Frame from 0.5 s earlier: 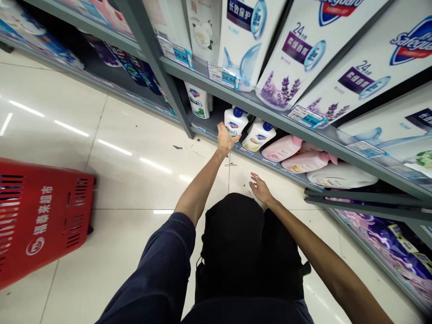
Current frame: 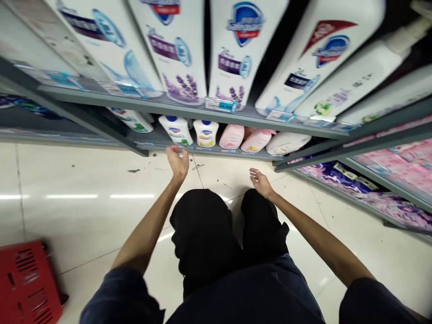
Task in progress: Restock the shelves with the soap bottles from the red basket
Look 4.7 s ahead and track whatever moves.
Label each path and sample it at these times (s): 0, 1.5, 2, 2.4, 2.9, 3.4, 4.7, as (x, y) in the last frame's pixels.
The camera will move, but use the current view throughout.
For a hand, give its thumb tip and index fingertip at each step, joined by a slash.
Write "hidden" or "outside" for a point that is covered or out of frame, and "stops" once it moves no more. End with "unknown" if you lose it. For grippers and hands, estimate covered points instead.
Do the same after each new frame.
left hand: (190, 148)/(182, 145) (244, 154)/(244, 153) (240, 152)/(240, 154) unknown
right hand: (249, 175)/(246, 168) (262, 153)/(260, 151) (255, 153)/(252, 155) (255, 153)/(252, 156) (255, 152)/(252, 155) (259, 150)/(257, 150) (234, 222)/(232, 212)

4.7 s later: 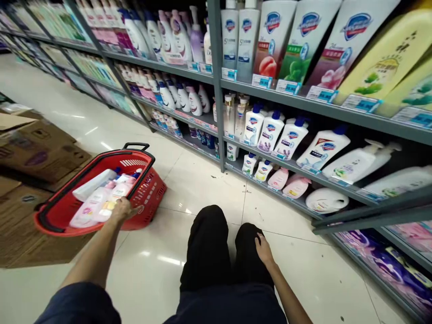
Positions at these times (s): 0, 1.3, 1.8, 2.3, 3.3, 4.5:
pink pump bottle with orange fruit label: (116, 198) (124, 235) (161, 224) (220, 207) (275, 274) (307, 272)
right hand: (257, 237)/(257, 234) (258, 236)/(262, 234) (265, 244)/(264, 239) (285, 237)/(259, 218) (275, 281)/(272, 268) (313, 287)/(302, 266)

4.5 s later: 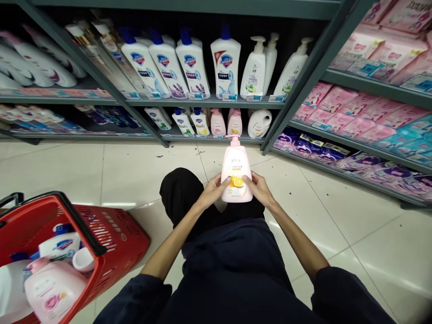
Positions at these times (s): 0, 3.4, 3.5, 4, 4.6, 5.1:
pink pump bottle with orange fruit label: (236, 173) (220, 142) (220, 149) (213, 152) (175, 160) (153, 152)
left hand: (232, 179)/(234, 174) (201, 136)/(213, 131) (201, 144)/(214, 138) (198, 150)/(206, 144) (155, 161)/(174, 155) (130, 153)/(153, 145)
right hand: (241, 178)/(239, 173) (241, 138)/(229, 121) (238, 144)/(227, 129) (223, 151)/(222, 138) (179, 154)/(184, 143) (158, 146)/(165, 132)

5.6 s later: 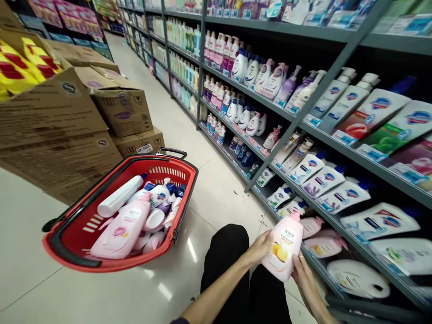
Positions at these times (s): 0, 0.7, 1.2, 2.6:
pink pump bottle with orange fruit label: (283, 247) (274, 231) (286, 251) (349, 278)
left hand: (276, 234)/(279, 235) (264, 217)/(269, 218) (279, 237)/(282, 241) (351, 288)/(337, 274)
right hand: (293, 253)/(291, 243) (280, 232)/(284, 231) (295, 257)/(295, 252) (358, 291)/(348, 278)

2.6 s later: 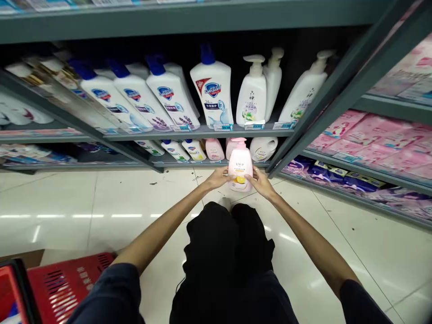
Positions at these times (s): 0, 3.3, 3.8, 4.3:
pink pump bottle with orange fruit label: (240, 168) hidden (232, 150) (232, 150)

